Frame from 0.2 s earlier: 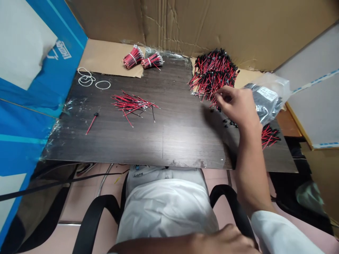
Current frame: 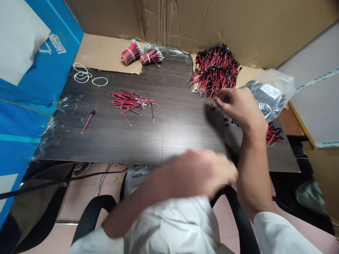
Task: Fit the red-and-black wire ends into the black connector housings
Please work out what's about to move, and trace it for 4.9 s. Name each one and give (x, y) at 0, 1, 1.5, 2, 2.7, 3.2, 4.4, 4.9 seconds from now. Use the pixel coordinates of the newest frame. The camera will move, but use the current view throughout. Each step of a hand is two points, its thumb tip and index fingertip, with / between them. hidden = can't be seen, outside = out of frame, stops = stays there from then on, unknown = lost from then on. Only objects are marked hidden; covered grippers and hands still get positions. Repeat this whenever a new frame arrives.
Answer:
black wire with metal terminal: (153, 112) hidden hidden (179, 111) (179, 109) stops
left hand: (224, 176)/(224, 182) (154, 114)/(154, 116) (161, 113)/(160, 119) (176, 112)/(176, 115) (177, 110)/(176, 112) (178, 109)/(177, 111) stops
right hand: (218, 99)/(214, 102) (216, 109)/(211, 111) (177, 113)/(179, 107) (180, 113)/(179, 107) (183, 115)/(182, 109) (185, 112)/(183, 108) (181, 111)/(185, 108) (180, 110)/(185, 108)

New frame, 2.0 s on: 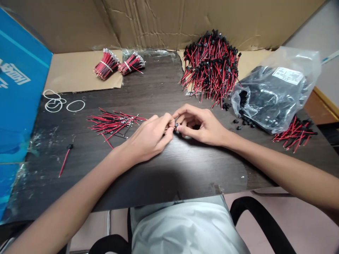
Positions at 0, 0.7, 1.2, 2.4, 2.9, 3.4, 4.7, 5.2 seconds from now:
black connector housing: (177, 128) (177, 125) (179, 123) (179, 120) (179, 120) (178, 123) (185, 111) (183, 112)
black wire with metal terminal: (174, 128) (174, 124) (175, 123) (175, 122) (175, 122) (174, 122) (170, 108) (170, 109)
red wire with metal terminal: hidden hidden hidden hidden hidden hidden (146, 121) (154, 121)
left hand: (171, 129)/(171, 132) (171, 126)/(171, 128) (172, 124)/(172, 126) (172, 124)/(173, 125) (172, 124)/(173, 124) (173, 126)/(174, 122) (139, 113)/(145, 112) (155, 114)/(154, 116)
right hand: (176, 131)/(173, 122) (180, 131)/(178, 124) (181, 128)/(179, 123) (175, 130)/(181, 121) (175, 128)/(181, 122) (176, 130)/(179, 125) (181, 115)/(186, 111) (181, 117)/(185, 115)

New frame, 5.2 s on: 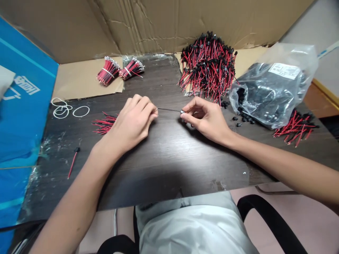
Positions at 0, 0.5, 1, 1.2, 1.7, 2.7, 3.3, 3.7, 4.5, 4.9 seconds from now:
black connector housing: (182, 111) (177, 122) stops
black wire with metal terminal: (169, 109) hidden hidden hidden hidden hidden hidden (171, 123) hidden hidden
red wire with metal terminal: (155, 122) (163, 122) (173, 122) (173, 122) (173, 123) hidden hidden hidden hidden (175, 124)
left hand: (155, 115)/(154, 117) (174, 123)/(172, 124) (171, 123)/(172, 121) (171, 123)/(172, 122) (170, 123)/(170, 122) (170, 125)/(172, 121) (169, 126)/(175, 122) (170, 129)/(174, 129) (171, 125)/(175, 127) (172, 124)/(176, 124)
right hand: (180, 117)/(184, 114) (177, 127)/(181, 127) (174, 132)/(181, 124) (174, 133)/(180, 124) (175, 134)/(180, 124) (174, 132)/(180, 124) (174, 134)/(179, 126) (173, 135)/(179, 127) (174, 133)/(177, 125) (176, 131)/(181, 124)

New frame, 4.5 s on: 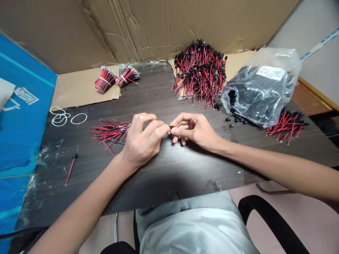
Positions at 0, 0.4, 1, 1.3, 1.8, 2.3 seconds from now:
black connector housing: (171, 128) (172, 127) (171, 128) (171, 129) (172, 120) (172, 112)
red wire with metal terminal: hidden (168, 128) (168, 128) (167, 130) (166, 122) (164, 115)
left hand: (165, 129)/(169, 131) (166, 128)/(169, 128) (163, 128)/(169, 128) (165, 130)/(171, 129) (168, 131)/(173, 132) (157, 122)/(160, 123)
right hand: (167, 137)/(172, 129) (170, 135)/(175, 128) (169, 133)/(174, 129) (168, 137)/(173, 130) (166, 139)/(172, 132) (175, 123)/(180, 115)

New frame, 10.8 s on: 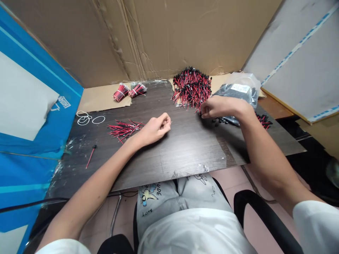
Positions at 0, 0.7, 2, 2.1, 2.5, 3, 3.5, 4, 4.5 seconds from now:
right hand: (205, 117)/(204, 118) (172, 135)/(177, 130) (174, 129)/(172, 127) (174, 128)/(171, 127) (174, 127)/(175, 123) (174, 125)/(176, 120) (173, 129)/(175, 121) (172, 131)/(174, 125) (172, 132)/(175, 130)

